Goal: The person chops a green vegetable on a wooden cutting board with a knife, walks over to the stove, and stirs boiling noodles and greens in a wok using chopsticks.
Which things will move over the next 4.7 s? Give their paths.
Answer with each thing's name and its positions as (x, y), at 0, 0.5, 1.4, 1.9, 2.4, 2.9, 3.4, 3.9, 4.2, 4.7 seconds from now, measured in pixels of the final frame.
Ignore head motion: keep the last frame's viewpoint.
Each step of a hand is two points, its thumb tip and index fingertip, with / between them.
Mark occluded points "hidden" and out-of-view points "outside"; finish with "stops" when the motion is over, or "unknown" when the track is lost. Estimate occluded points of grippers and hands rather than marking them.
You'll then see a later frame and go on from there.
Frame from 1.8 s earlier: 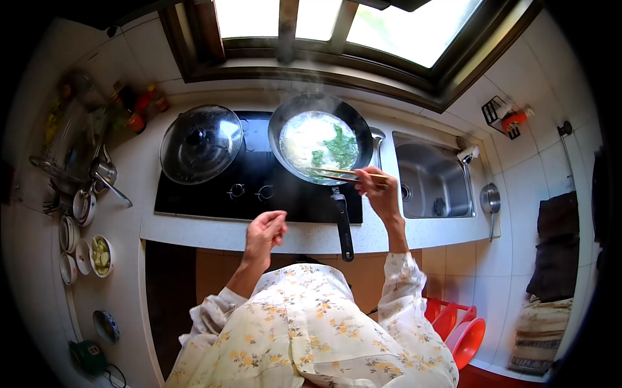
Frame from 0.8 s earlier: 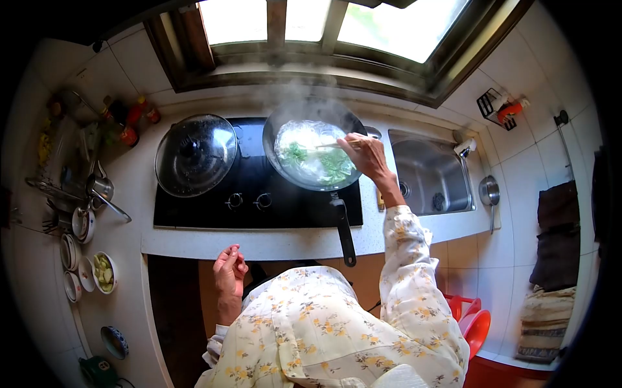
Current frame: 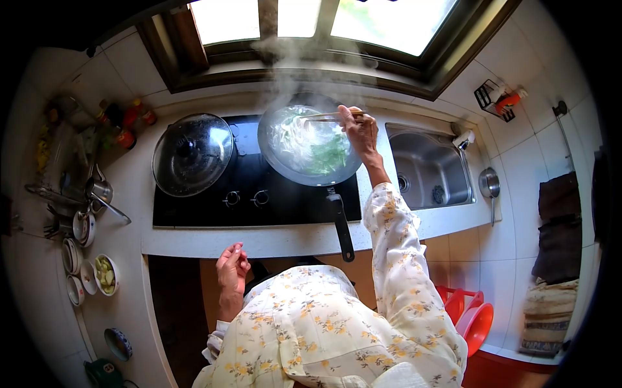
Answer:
pair of wooden chopsticks: (335, 116) (350, 140) (364, 137) (342, 131) (346, 145) (330, 121) (314, 123) (321, 134) (335, 139) (362, 147)
right hand: (342, 108)/(343, 119) (358, 129)/(361, 134) (381, 127)/(374, 134) (354, 123)/(352, 130) (353, 144)/(355, 143) (338, 114)/(339, 119) (326, 112)/(326, 117) (327, 128)/(327, 129) (346, 132)/(346, 133) (370, 142)/(369, 146)

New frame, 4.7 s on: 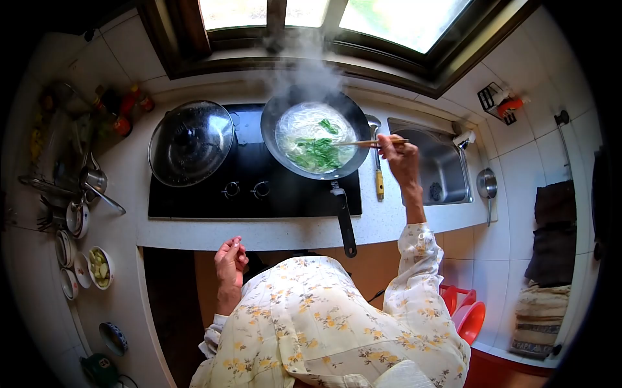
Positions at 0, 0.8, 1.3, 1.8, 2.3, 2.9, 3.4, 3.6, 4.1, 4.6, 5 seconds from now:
pair of wooden chopsticks: (370, 143) (344, 118) (346, 133) (351, 142) (334, 136) (346, 114) (365, 130) (363, 142) (350, 119) (358, 131) (359, 143)
right hand: (379, 138)/(377, 142) (354, 113)/(353, 116) (357, 128)/(355, 131) (358, 139)/(356, 140) (345, 126)/(342, 129) (355, 108)/(353, 113) (376, 127)/(375, 131) (373, 137)/(372, 139) (366, 112)/(360, 115) (372, 126)/(368, 130) (372, 139)/(368, 144)

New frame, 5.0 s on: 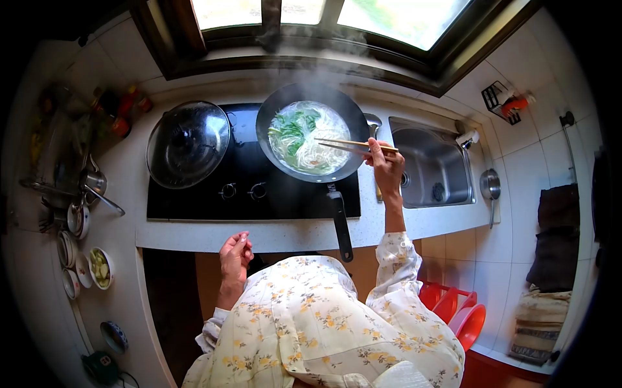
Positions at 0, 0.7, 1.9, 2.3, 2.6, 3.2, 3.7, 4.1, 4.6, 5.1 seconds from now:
pair of wooden chopsticks: (356, 145) (341, 123) (340, 117) (335, 123) (356, 133) (351, 128) (354, 132) (363, 159) (359, 172) (363, 181)
left hand: (244, 235)/(246, 234) (239, 235)/(241, 235) (236, 241)/(238, 239) stops
right hand: (369, 141)/(366, 146) (346, 117)/(346, 120) (352, 110)/(350, 116) (340, 118)/(338, 121) (367, 128)/(362, 131) (359, 121)/(357, 123) (360, 127)/(359, 131) (376, 157)/(371, 160) (371, 171)/(368, 172) (379, 180)/(375, 181)

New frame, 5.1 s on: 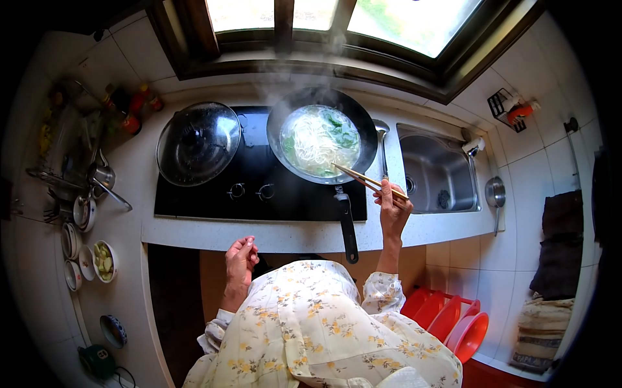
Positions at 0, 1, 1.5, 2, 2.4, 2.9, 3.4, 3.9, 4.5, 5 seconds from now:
pair of wooden chopsticks: (370, 183) (355, 154) (374, 155) (354, 145) (352, 122) (358, 135) (331, 142) (351, 164) (373, 176) (376, 183)
right hand: (385, 182)/(381, 184) (371, 152)/(365, 154) (392, 151)/(383, 154) (368, 132)/(364, 138) (365, 118)/(360, 123) (372, 127)/(370, 134) (345, 136)/(342, 139) (369, 160)/(364, 162) (388, 177)/(384, 178) (391, 182)/(386, 183)

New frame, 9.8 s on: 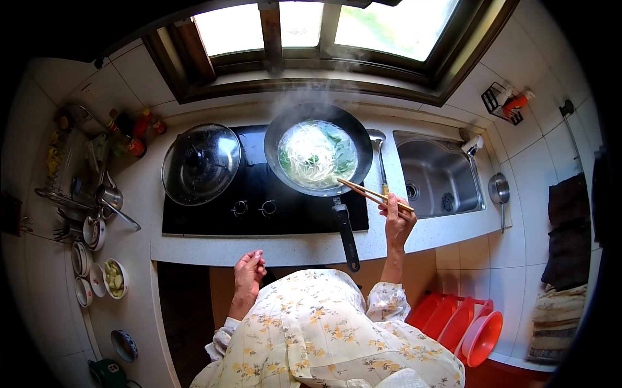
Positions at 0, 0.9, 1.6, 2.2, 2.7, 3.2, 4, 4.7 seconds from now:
pair of wooden chopsticks: (375, 196) (381, 192) (360, 161) (355, 145) (340, 154) (364, 151) (348, 180) (373, 181)
left hand: (257, 253)/(260, 252) (258, 252)/(260, 252) (254, 253)/(256, 252) (252, 251)/(254, 251) (242, 257)/(244, 257) (248, 258)/(249, 257) unknown
right hand: (394, 195)/(387, 198) (401, 193)/(392, 196) (373, 156)/(367, 160) (370, 144)/(364, 147) (353, 148)/(350, 151) (375, 147)/(373, 152) (356, 176)/(356, 179) (393, 182)/(387, 183)

